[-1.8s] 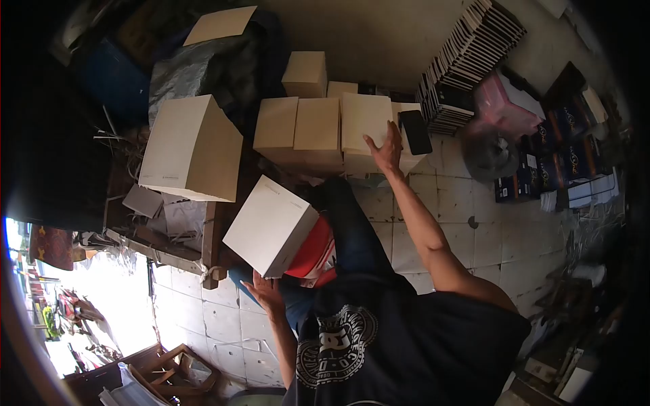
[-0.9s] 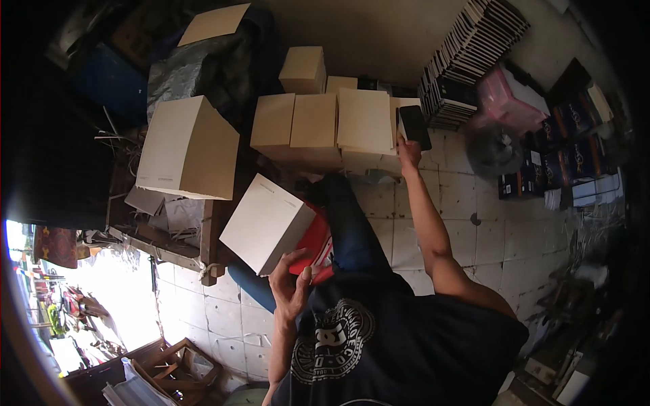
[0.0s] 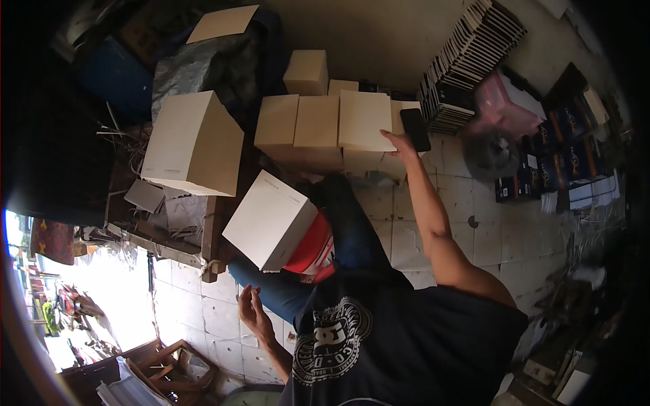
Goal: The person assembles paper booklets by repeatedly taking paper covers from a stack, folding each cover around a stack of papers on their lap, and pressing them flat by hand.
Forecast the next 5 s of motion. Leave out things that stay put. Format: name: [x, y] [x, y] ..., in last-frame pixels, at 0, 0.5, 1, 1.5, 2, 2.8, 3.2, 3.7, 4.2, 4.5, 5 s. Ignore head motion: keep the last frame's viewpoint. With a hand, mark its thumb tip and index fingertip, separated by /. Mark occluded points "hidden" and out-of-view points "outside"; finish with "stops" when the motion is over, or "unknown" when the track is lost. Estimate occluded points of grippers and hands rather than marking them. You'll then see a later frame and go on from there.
stack of cream paper covers: [366, 120] [366, 119] [371, 114] [353, 92] [349, 110] [360, 120] [371, 131] [376, 135] stops
left hand: [253, 293]/[250, 286] [317, 207]/[320, 190] [329, 106]/[351, 115] [352, 98]/[345, 90] [344, 117]/[336, 101] [364, 101]/[356, 84] [377, 115]/[371, 97] [370, 115]/[350, 94] [352, 148]/[352, 149] stops
right hand: [379, 131]/[385, 135] [385, 127]/[385, 130] [393, 114]/[391, 117] [378, 111]/[381, 97] [364, 118]/[374, 99] [366, 134]/[365, 133] [372, 143]/[370, 142] [373, 148]/[368, 153] [394, 106]/[399, 101] [390, 108]/[393, 108] [408, 47]/[411, 52]

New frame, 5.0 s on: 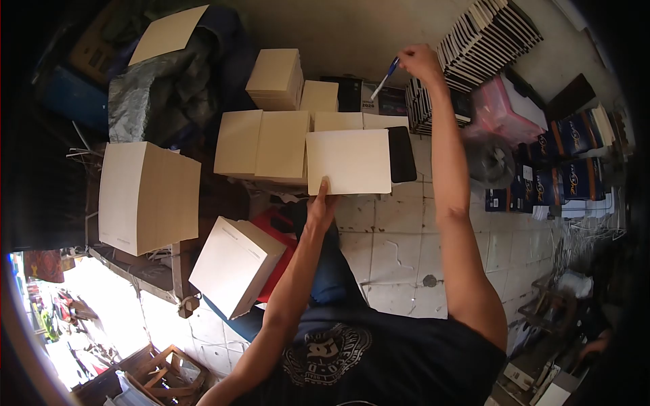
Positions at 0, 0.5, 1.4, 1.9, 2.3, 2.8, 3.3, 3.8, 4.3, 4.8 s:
blue pen-like cutter: [385, 78] [391, 124] hidden hidden hidden hidden hidden hidden hidden hidden
black smartphone: [401, 154] [401, 154] [398, 152] [393, 171] stops
cream paper cover: hidden hidden hidden [347, 157] [354, 158] [259, 350] [250, 355] [367, 212] [364, 164] [365, 223]
white tape backing strip: hidden hidden hidden hidden hidden hidden [262, 332] [105, 290] hidden hidden
left hand: [323, 183]/[326, 177] [325, 185]/[328, 183] [324, 180]/[328, 177] [335, 218]/[333, 208] [300, 322]/[301, 303] [255, 325]/[240, 319] [270, 337]/[256, 336] [116, 285]/[101, 297] [221, 335]/[219, 327] [302, 252]/[301, 234]
right hand: [398, 56]/[402, 61] [415, 123]/[412, 125] [406, 147]/[409, 146] [368, 141]/[391, 120] [384, 135]/[392, 134] [277, 325]/[271, 320] [268, 325]/[268, 324] [437, 264]/[441, 241] [404, 226]/[400, 216] [408, 268]/[408, 257]

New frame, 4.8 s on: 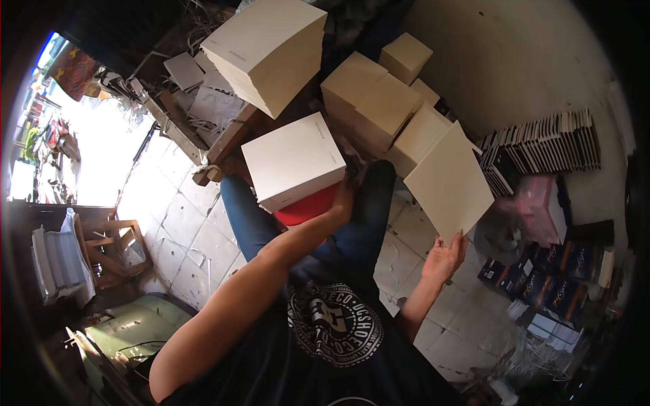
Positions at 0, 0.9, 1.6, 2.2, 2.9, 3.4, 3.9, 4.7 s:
cream paper cover: [449, 183] [377, 131] [286, 164] [284, 168] [285, 167] stops
white booklet page block: [292, 157] [292, 157] [292, 157] [292, 157] [292, 157] [292, 157] [292, 157] [298, 202]
left hand: [350, 194]/[358, 179] [350, 223]/[354, 210] [255, 212]/[248, 207] [253, 210]/[250, 208] [252, 205]/[253, 211] stops
right hand: [463, 234]/[461, 229] [416, 171]/[417, 164] [334, 166]/[334, 165] [329, 168]/[330, 167] [327, 168]/[328, 169] [327, 168]/[338, 173] [328, 169]/[339, 176] [309, 216]/[315, 181]

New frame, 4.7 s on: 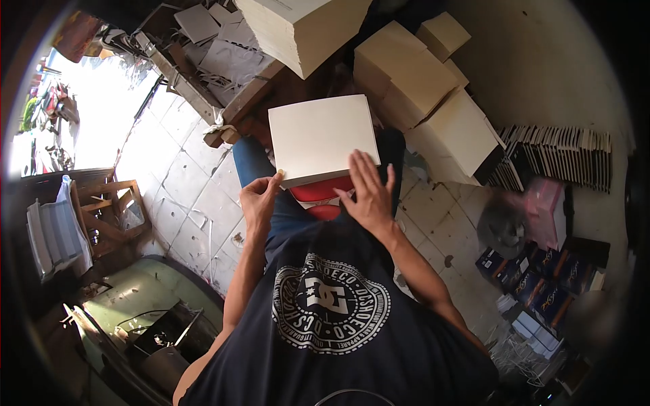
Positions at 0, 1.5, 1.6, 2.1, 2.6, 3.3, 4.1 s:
cream paper cover: hidden [465, 132] [465, 132] [487, 135] [490, 146] [344, 222] [408, 126]
white booklet page block: [325, 174] [308, 148] stops
left hand: [278, 173]/[278, 183] [226, 182]/[222, 175] [228, 175]/[224, 167] [391, 178]/[394, 158] [401, 228]/[415, 196] [422, 217]/[432, 200] [229, 118]/[284, 112]
right hand: [340, 191]/[352, 155] [486, 146]/[501, 140] [486, 147]/[502, 142] [528, 152]/[524, 156] [539, 180]/[529, 174] [432, 202]/[425, 198] [464, 176]/[471, 154]

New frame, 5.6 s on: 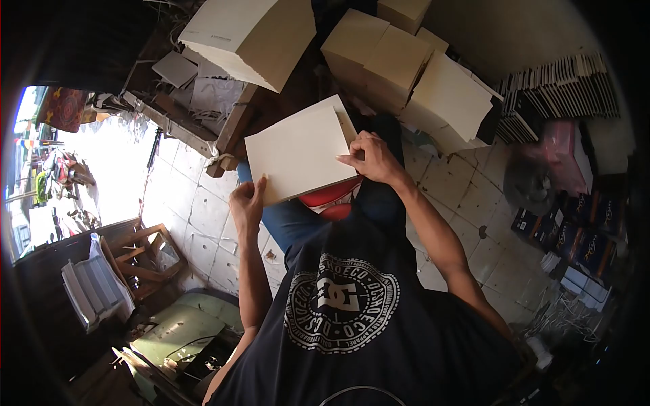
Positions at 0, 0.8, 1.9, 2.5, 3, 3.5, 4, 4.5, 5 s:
cream paper cover: [299, 154] [295, 155] [293, 158] [291, 157] [297, 156] [290, 144] [388, 3] [377, 42] [377, 42]
cream paper cover: hidden hidden hidden hidden hidden hidden hidden [456, 94] [470, 94]
white booklet page block: [306, 187] [306, 187] [306, 187] [306, 187] [302, 169] [293, 154] [389, 7] [376, 47] [376, 47]
left hand: [262, 177]/[258, 198] [263, 181]/[260, 195] [264, 206]/[260, 205] [250, 199]/[258, 211] [262, 196]/[273, 210] [232, 212]/[252, 212] [256, 207]/[255, 202] [262, 207]/[258, 201] [352, 199]/[347, 165]
right hand: [340, 159]/[357, 158] [348, 182]/[360, 173] [347, 179]/[358, 172] [341, 188]/[358, 176] [347, 212]/[341, 175] [330, 159]/[322, 143] [386, 17]/[381, 3] [466, 91]/[492, 90] [501, 123]/[504, 124]

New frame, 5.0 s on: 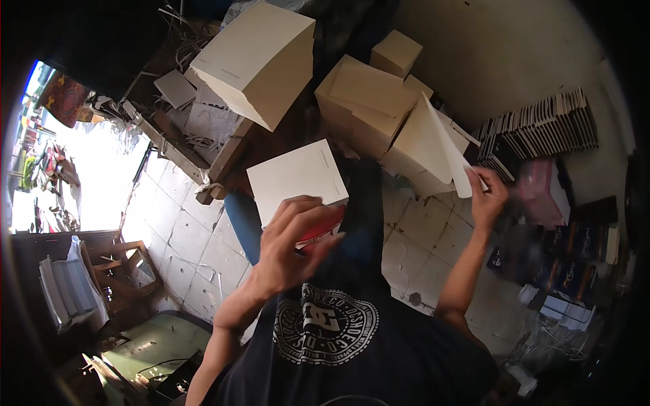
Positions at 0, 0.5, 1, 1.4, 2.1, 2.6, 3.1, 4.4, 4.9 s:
cream paper cover: [445, 145] [304, 240] [307, 236] [443, 175] [291, 179] stops
left hand: [335, 235]/[333, 207] [311, 213]/[309, 201] [308, 207]/[303, 203] [187, 138]/[166, 138] [260, 232]/[256, 229] [264, 229]/[259, 227] [260, 224]/[261, 230] stops
right hand: [471, 170]/[474, 171] [335, 213]/[327, 205] [344, 212]/[343, 211] [478, 215]/[476, 202] [337, 177]/[340, 178] [332, 180]/[336, 180] [331, 180]/[335, 179] [332, 181]/[342, 186] [331, 184]/[341, 174]

